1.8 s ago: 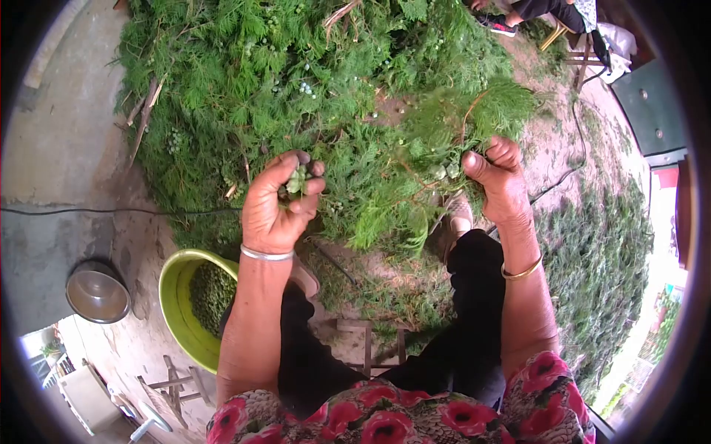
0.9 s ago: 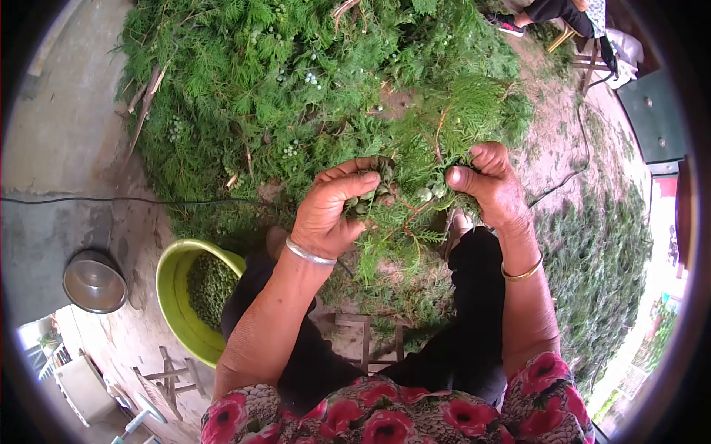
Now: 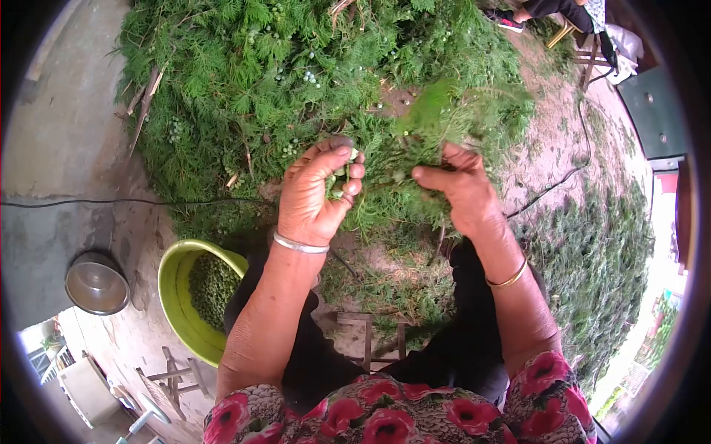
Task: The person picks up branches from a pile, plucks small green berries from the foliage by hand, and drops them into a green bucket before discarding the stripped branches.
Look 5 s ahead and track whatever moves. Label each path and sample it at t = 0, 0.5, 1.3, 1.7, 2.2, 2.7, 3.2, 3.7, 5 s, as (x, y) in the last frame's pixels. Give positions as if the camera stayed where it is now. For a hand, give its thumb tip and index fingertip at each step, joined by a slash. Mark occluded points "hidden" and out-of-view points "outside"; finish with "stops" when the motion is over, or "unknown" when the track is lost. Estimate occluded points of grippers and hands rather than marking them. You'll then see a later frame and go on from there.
green cypress branch: (433, 150) (406, 156) (403, 172) (433, 185) (443, 227) (381, 412) outside outside outside
handful of green berries: (340, 178) (370, 192) (353, 172) (360, 183) (167, 291) hidden hidden hidden hidden
left hand: (344, 153)/(347, 142) (375, 161)/(374, 155) (381, 167)/(378, 160) (368, 162)/(368, 153) (156, 271)/(151, 265) (198, 413)/(181, 399) outside outside outside
right hand: (415, 167)/(414, 152) (397, 189)/(408, 182) (394, 193)/(399, 191) (420, 162)/(424, 167) (453, 198)/(436, 207) (391, 412)/(400, 398) outside outside outside

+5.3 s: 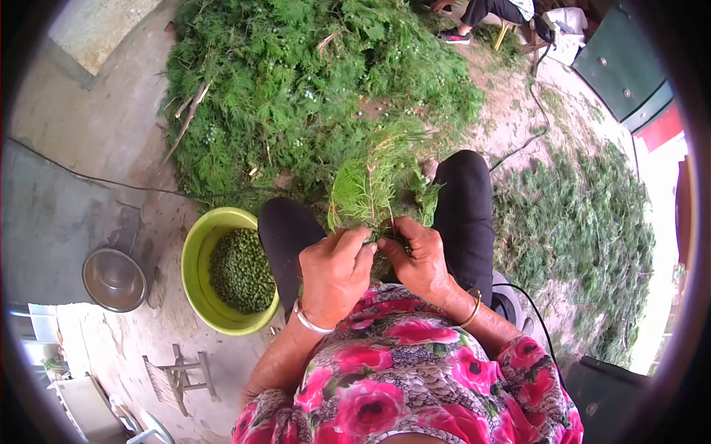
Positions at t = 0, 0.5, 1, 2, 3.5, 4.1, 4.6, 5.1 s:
green cypress branch: (375, 200) (370, 206) (365, 212) (335, 226) (316, 240) (313, 249) stops
left hand: (369, 243)/(364, 234) (349, 235)/(342, 233) (335, 244)/(340, 244) (325, 241)/(330, 231) (308, 245)/(305, 248) (324, 269)/(319, 269) (323, 274)/(321, 284) (242, 256)/(260, 250)
right hand: (384, 242)/(392, 235) (380, 238)/(386, 231) (379, 237)/(387, 230) (373, 253)/(376, 231) (348, 267)/(376, 271) (346, 267)/(374, 271) (349, 271)/(371, 272) (355, 273)/(374, 276)

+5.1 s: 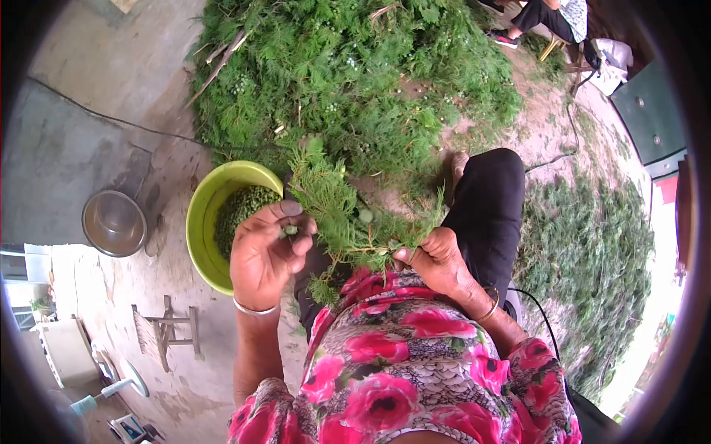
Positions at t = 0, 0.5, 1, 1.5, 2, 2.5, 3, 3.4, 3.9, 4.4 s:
green cypress branch: (353, 222) (355, 236) (346, 242) (352, 227) (349, 217) (343, 226) (330, 219) (336, 218) (339, 213) (333, 241)
handful of green berries: (290, 230) (289, 235) (289, 240) (288, 245) (320, 250) (351, 255) hidden hidden hidden (222, 238)
left hand: (276, 215)/(297, 212) (356, 249)/(357, 243) (330, 246)/(330, 244) (265, 221)/(293, 225) (376, 246)/(366, 244) (349, 252)/(346, 255) (373, 253)/(369, 238) (367, 251)/(367, 249) (362, 244)/(367, 226) (205, 231)/(211, 223)
right hand: (392, 254)/(411, 259) (391, 263)/(389, 258) (384, 264)/(424, 266) (401, 240)/(411, 263) (387, 245)/(396, 258) (388, 250)/(390, 263) (379, 255)/(405, 266) (381, 253)/(393, 266) (369, 256)/(391, 257) (371, 279)/(376, 272)

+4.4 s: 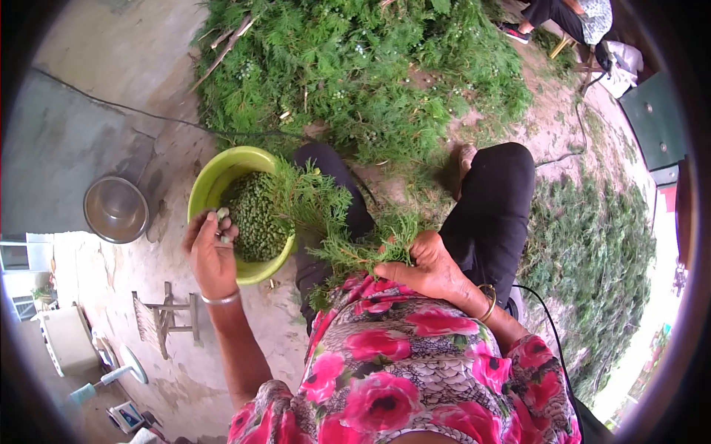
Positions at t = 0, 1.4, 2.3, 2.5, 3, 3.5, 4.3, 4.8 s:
green cypress branch: (339, 231) (317, 195) (369, 228) (371, 226) (378, 225) (378, 222) (372, 228) (365, 228)
left hand: (205, 217)/(212, 209) (311, 193)/(314, 196) (359, 229)/(363, 224) (356, 222)/(359, 226) (375, 229)/(378, 222) (370, 220)/(382, 221) (379, 224)/(381, 233) (385, 222)/(388, 223)
right hand: (377, 271)/(383, 264) (330, 207)/(322, 179) (441, 164)/(431, 164) (419, 205)/(404, 189) (391, 224)/(387, 216) (433, 187)/(421, 179) (401, 192)/(399, 188) (409, 183)/(412, 182)

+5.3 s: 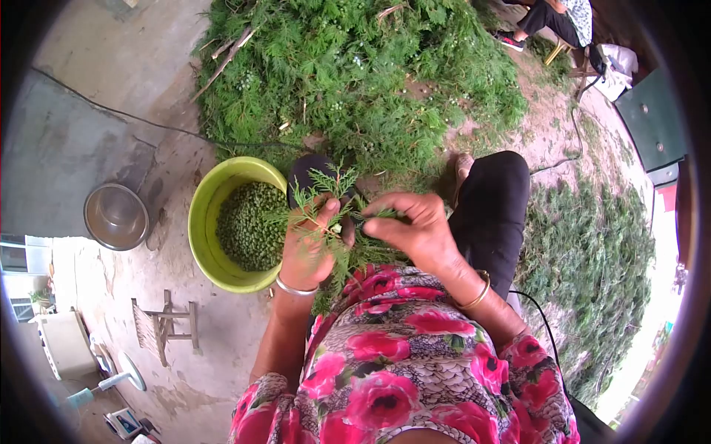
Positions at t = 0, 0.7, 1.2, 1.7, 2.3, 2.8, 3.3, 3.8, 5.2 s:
green cypress branch: (342, 231) (332, 231) (336, 238) (314, 245) (386, 157) (495, 125) (493, 134) (481, 135) (486, 130)
left hand: (338, 215)/(336, 192) (318, 207)/(321, 208) (329, 223)/(313, 246) (266, 240)/(275, 237) (268, 225)/(271, 217) (354, 229)/(356, 218) (454, 227)/(453, 208) (434, 234)/(440, 230) (449, 258)/(442, 260)
right hand: (370, 224)/(371, 219) (367, 211)/(365, 204) (404, 175)/(400, 178) (341, 216)/(347, 183) (428, 188)/(432, 199) (494, 163)/(488, 177) (486, 175)/(482, 188) (475, 172)/(473, 180) (504, 171)/(498, 184)

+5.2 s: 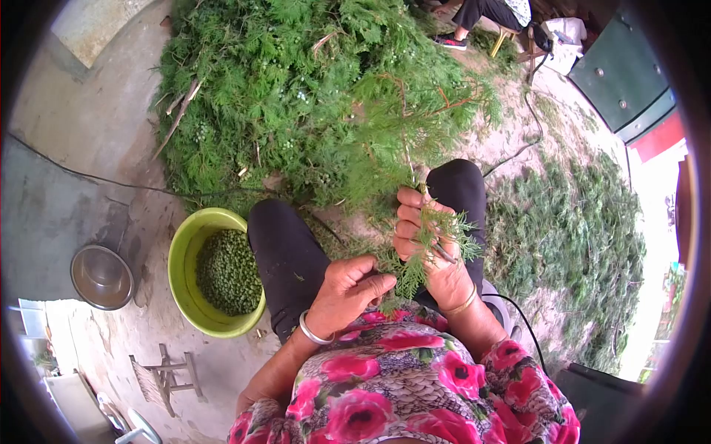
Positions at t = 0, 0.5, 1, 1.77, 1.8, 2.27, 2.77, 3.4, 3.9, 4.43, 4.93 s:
green cypress branch: (409, 150) (451, 134) (387, 162) (345, 189) (347, 180) (503, 121) (633, 230) hidden hidden hidden hidden
small green cypress sprig: hidden hidden hidden hidden hidden hidden hidden (322, 162) (326, 179) (332, 158) (369, 84)
left hand: (390, 282)/(384, 285) (263, 272)/(267, 261) (305, 220)/(317, 205) (286, 204)/(272, 187) (280, 203)/(268, 188) (274, 230)/(278, 230) (319, 192)/(326, 196) (305, 160)/(303, 164) (317, 163)/(310, 160) (319, 140)/(317, 140) (375, 107)/(375, 100)
right hand: (430, 188)/(425, 203) (467, 186)/(463, 199) (442, 242)/(429, 260) (402, 240)/(411, 256) (396, 239)/(408, 253) (526, 168)/(523, 170) (586, 200)/(577, 208) (419, 106)/(416, 113) (372, 112)/(375, 120) (367, 121)/(371, 128) (368, 89)/(364, 102)

